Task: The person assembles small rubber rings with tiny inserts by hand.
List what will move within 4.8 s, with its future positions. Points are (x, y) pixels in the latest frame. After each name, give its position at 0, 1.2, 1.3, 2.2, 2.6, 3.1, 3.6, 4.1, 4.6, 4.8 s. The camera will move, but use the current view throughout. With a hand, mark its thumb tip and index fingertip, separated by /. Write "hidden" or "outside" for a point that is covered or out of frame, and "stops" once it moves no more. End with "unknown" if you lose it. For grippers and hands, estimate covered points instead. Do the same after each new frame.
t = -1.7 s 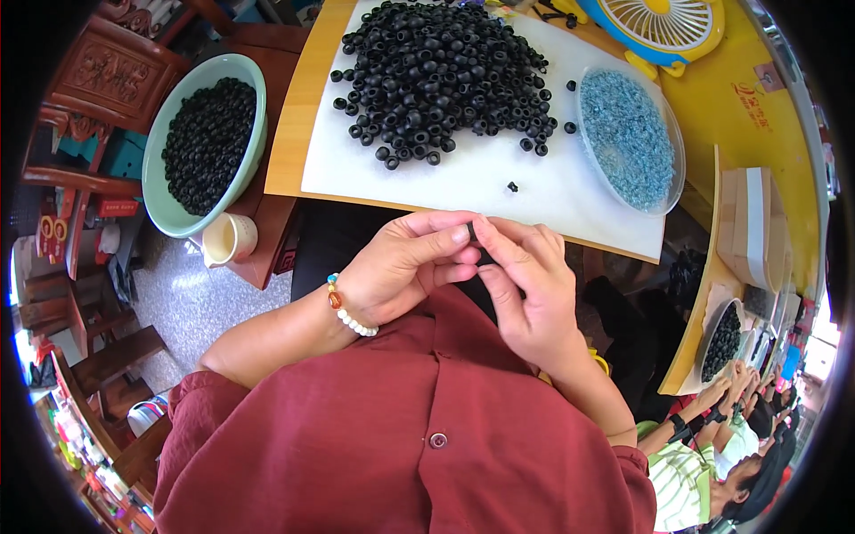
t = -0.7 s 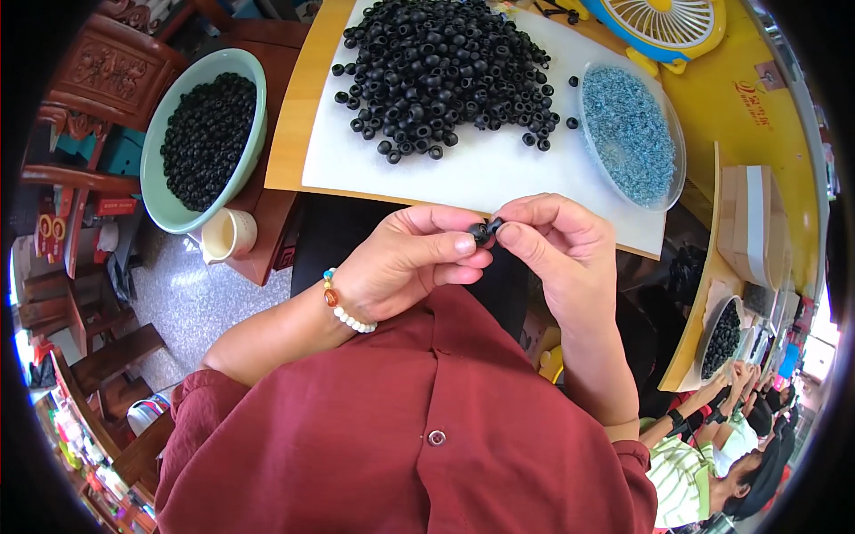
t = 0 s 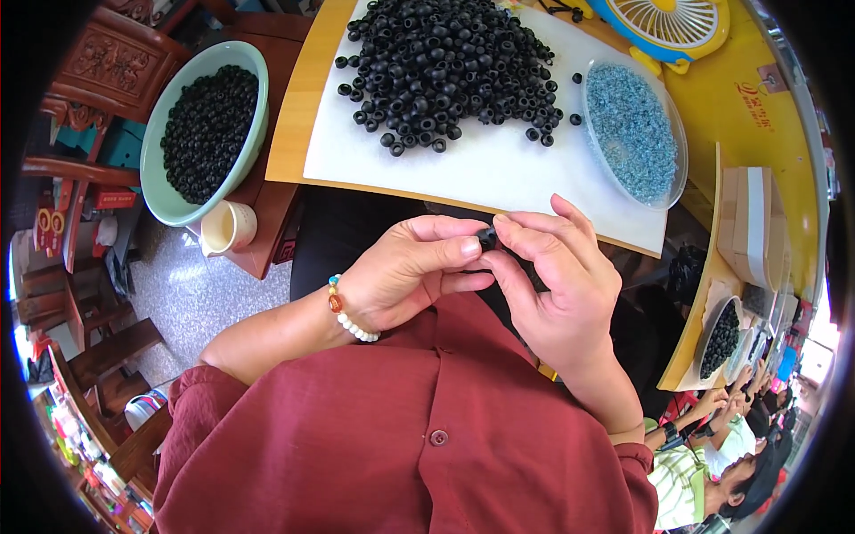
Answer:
black hollow bead: (486, 239) (475, 228) (461, 217) hidden hidden hidden hidden hidden hidden hidden
small black plunger insert: (493, 235) (482, 223) (456, 205) hidden hidden hidden hidden hidden hidden hidden
black hollow bead: hidden hidden hidden hidden (432, 184) (465, 134) stops
tiny bluish coil spring: hidden hidden hidden hidden hidden hidden (486, 192) (490, 194) (505, 180) (517, 179)
tiny bluish coil spring: hidden hidden hidden hidden hidden hidden (486, 192) (490, 194) (505, 180) (516, 177)
tiny bluish coil spring: hidden hidden hidden hidden hidden hidden (487, 192) (490, 194) (506, 180) (517, 175)
left hand: (468, 236)/(484, 220) (463, 228)/(475, 209) (437, 211)/(451, 176) (377, 158)/(377, 135) (388, 152)/(392, 132) (402, 155)/(403, 130) (477, 204)/(481, 179) (482, 181)/(485, 185) (504, 166)/(510, 189) (510, 162)/(518, 176)
right hand: (504, 249)/(511, 229) (488, 239)/(491, 214) (488, 230)/(497, 195) (622, 148)/(626, 147) (640, 150)/(642, 146) (642, 148)/(645, 141) (509, 192)/(503, 182) (504, 192)/(501, 186) (523, 191)/(523, 184) (532, 186)/(532, 179)

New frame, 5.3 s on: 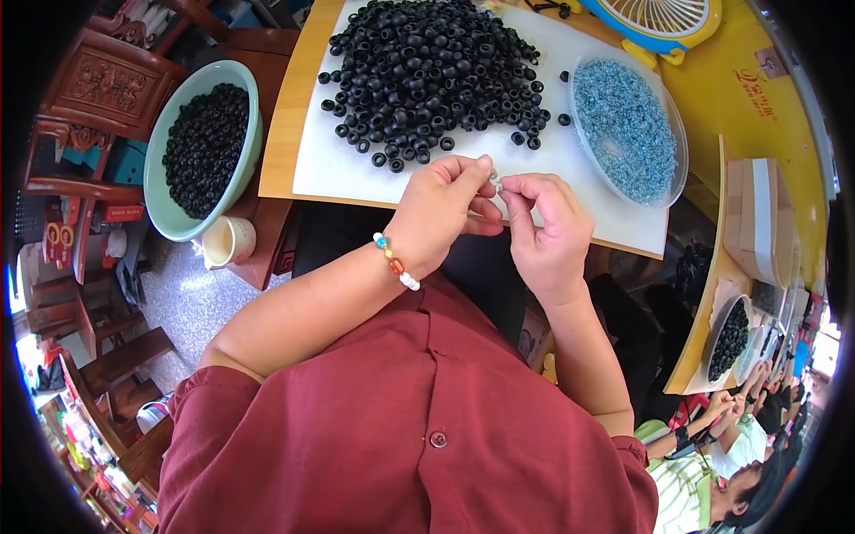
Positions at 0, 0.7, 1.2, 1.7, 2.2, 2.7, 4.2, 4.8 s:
black hollow bead: (379, 159) (379, 159) (379, 159) (379, 159) (379, 159) (379, 159) (433, 234) (441, 258)
tiny bluish coil spring: (498, 187) (508, 195) (520, 207) (533, 220) (520, 200) (522, 201) (470, 245) (452, 255)
tiny bluish coil spring: (496, 182) (507, 193) (507, 204) (507, 215) (488, 178) stops
tiny bluish coil spring: (494, 176) (530, 165) stops
left hand: (492, 163)/(498, 177) (500, 183)/(506, 195) (497, 206)/(503, 228) (508, 202)/(502, 228) (435, 172)/(441, 153) (368, 165)/(373, 151) (419, 222)/(444, 221) (432, 259)/(445, 238)
right hand: (520, 189)/(520, 180) (518, 200)/(522, 197) (515, 225)/(519, 219) (543, 219)/(546, 217) (530, 204)/(533, 200) (530, 207)/(533, 198) (481, 252)/(482, 237) (468, 260)/(476, 250)

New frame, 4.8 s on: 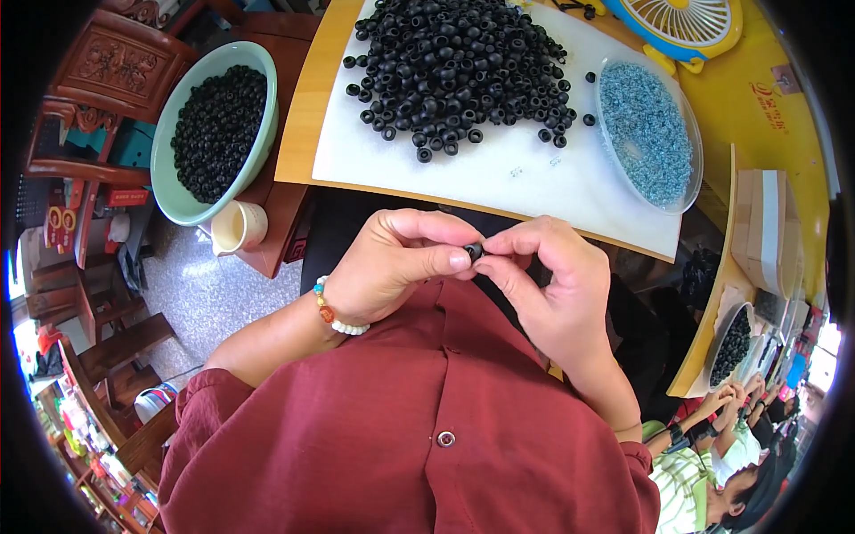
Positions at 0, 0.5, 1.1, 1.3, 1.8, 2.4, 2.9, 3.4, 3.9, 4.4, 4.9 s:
black hollow bead: (473, 251) (417, 211) (425, 197) (446, 211) hidden hidden (445, 220) (454, 222) (468, 233) (474, 216) (474, 222)
black hollow bead: (423, 155) (423, 155) (450, 178) (461, 199) (484, 229) (482, 235) (512, 164) (510, 144) stops
small black plunger insert: hidden hidden hidden hidden hidden hidden (458, 206) (464, 203) (476, 217) (510, 201) (497, 220)
tiny bluish coil spring: (482, 248) (424, 213) hidden hidden hidden hidden hidden hidden hidden hidden hidden
left hand: (461, 252)/(475, 231) (410, 207)/(424, 196) (420, 182)/(439, 180) (444, 191)/(459, 192) (472, 213)/(484, 222) (477, 223)/(487, 235) (449, 201)/(459, 219) (449, 193)/(471, 207) (460, 204)/(485, 208) (454, 199)/(483, 198) (460, 228)/(477, 195)
right hand: (497, 254)/(507, 244) (457, 188)/(463, 181) (464, 187)/(465, 167) (476, 207)/(478, 187) (491, 231)/(499, 216) (495, 238)/(495, 222) (522, 170)/(526, 162) (488, 208)/(482, 191) (498, 214)/(496, 201) (520, 206)/(520, 190) (523, 218)/(510, 206)

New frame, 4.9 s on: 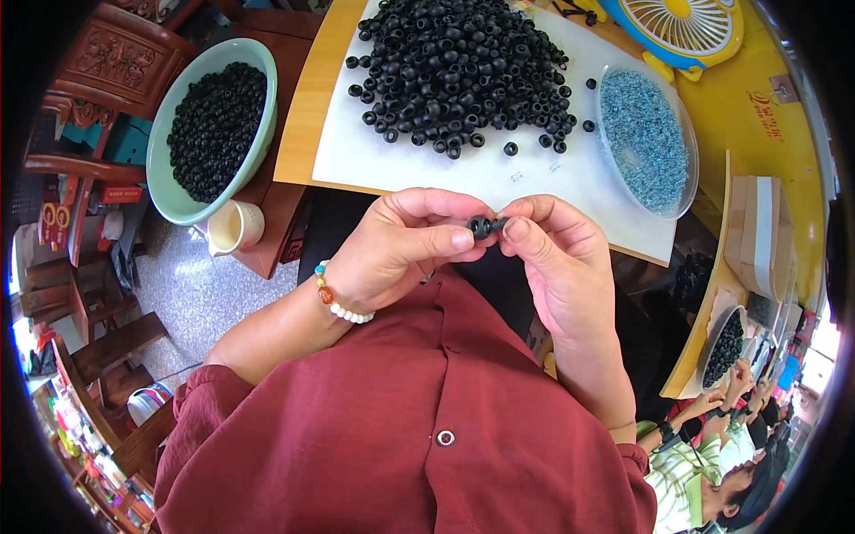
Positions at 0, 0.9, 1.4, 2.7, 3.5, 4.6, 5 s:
black hollow bead: (510, 148) (510, 148) (510, 148) (510, 148) (518, 194) (490, 217) (468, 196)
tiny bluish coil spring: (516, 176) (516, 176) (516, 176) (508, 177) (544, 203) (489, 218) (468, 199)
left hand: (462, 232)/(479, 199) (465, 237)/(478, 212) (470, 242)/(483, 218) (244, 119)/(241, 99) (513, 189)/(525, 177) (472, 217)/(491, 200) (452, 192)/(466, 176)
right hand: (526, 222)/(512, 211) (517, 235)/(508, 215) (517, 238)/(503, 218) (524, 179)/(526, 175) (555, 209)/(559, 197) (510, 225)/(516, 227) (606, 68)/(602, 65)

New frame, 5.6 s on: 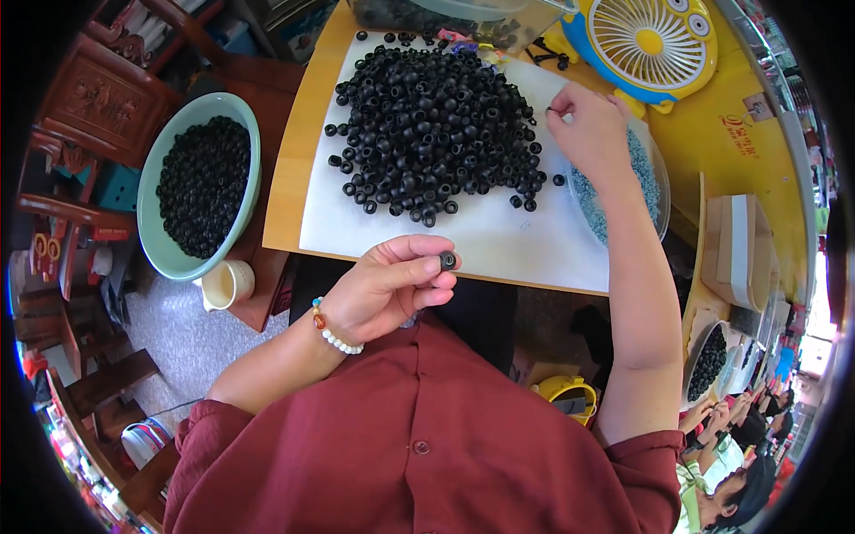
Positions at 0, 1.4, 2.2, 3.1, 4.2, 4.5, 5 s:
black hollow bead: (452, 207) (452, 207) (452, 207) (452, 207) (476, 228) (458, 296) (464, 329)
small black plunger insert: hidden (480, 312) (476, 329) hidden hidden hidden hidden
tiny bluish coil spring: (526, 224) (526, 224) (526, 224) (524, 228) (530, 245) (494, 305) (473, 332)
right hand: (562, 112)/(558, 103) (493, 315)/(488, 297) (492, 331)/(477, 315) (533, 236)/(537, 225) (542, 246)/(541, 233) (507, 308)/(508, 290) (484, 330)/(488, 315)

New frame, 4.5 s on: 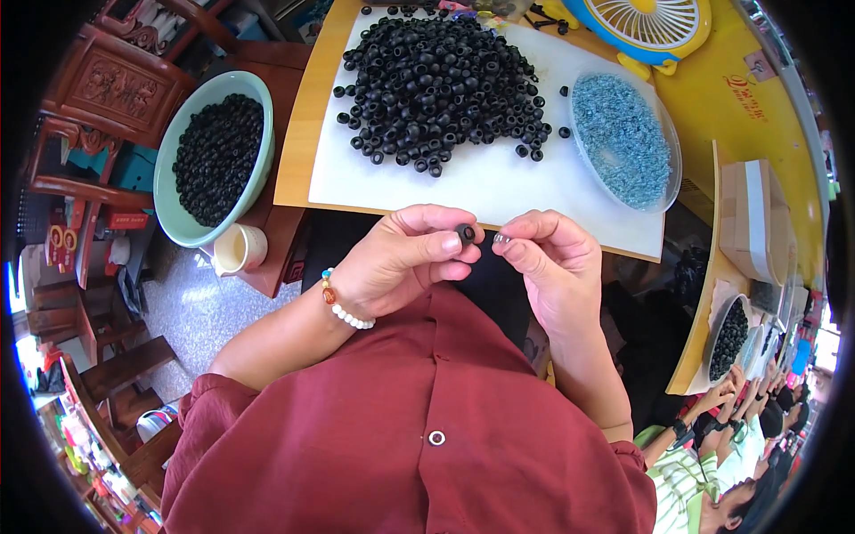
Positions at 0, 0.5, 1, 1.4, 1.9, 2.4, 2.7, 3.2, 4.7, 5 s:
black hollow bead: (465, 234) (471, 270) (471, 260) (474, 260) (471, 233) (452, 206) (450, 206) (467, 235) (465, 261) (467, 257)
small black plunger insert: hidden hidden hidden hidden hidden hidden (541, 93) (505, 228) (479, 267) (482, 264)
tiny bluish coil spring: (501, 239) (481, 270) (478, 261) (476, 249) (473, 236) (454, 209) (451, 208) (471, 236) hidden hidden
left hand: (455, 233)/(472, 213) (459, 267)/(472, 247) (456, 252)/(474, 241) (465, 264)/(475, 247) (460, 233)/(475, 225) (437, 206)/(453, 195) (435, 206)/(454, 192) (452, 235)/(470, 216) (457, 258)/(472, 244) (462, 258)/(475, 247)
right hand: (515, 243)/(514, 224) (492, 269)/(497, 255) (490, 264)/(501, 256) (497, 261)/(506, 253) (497, 214)/(499, 208) (552, 78)/(554, 78) (553, 98)/(554, 95) (518, 227)/(507, 210) (490, 264)/(488, 255) (492, 262)/(492, 253)

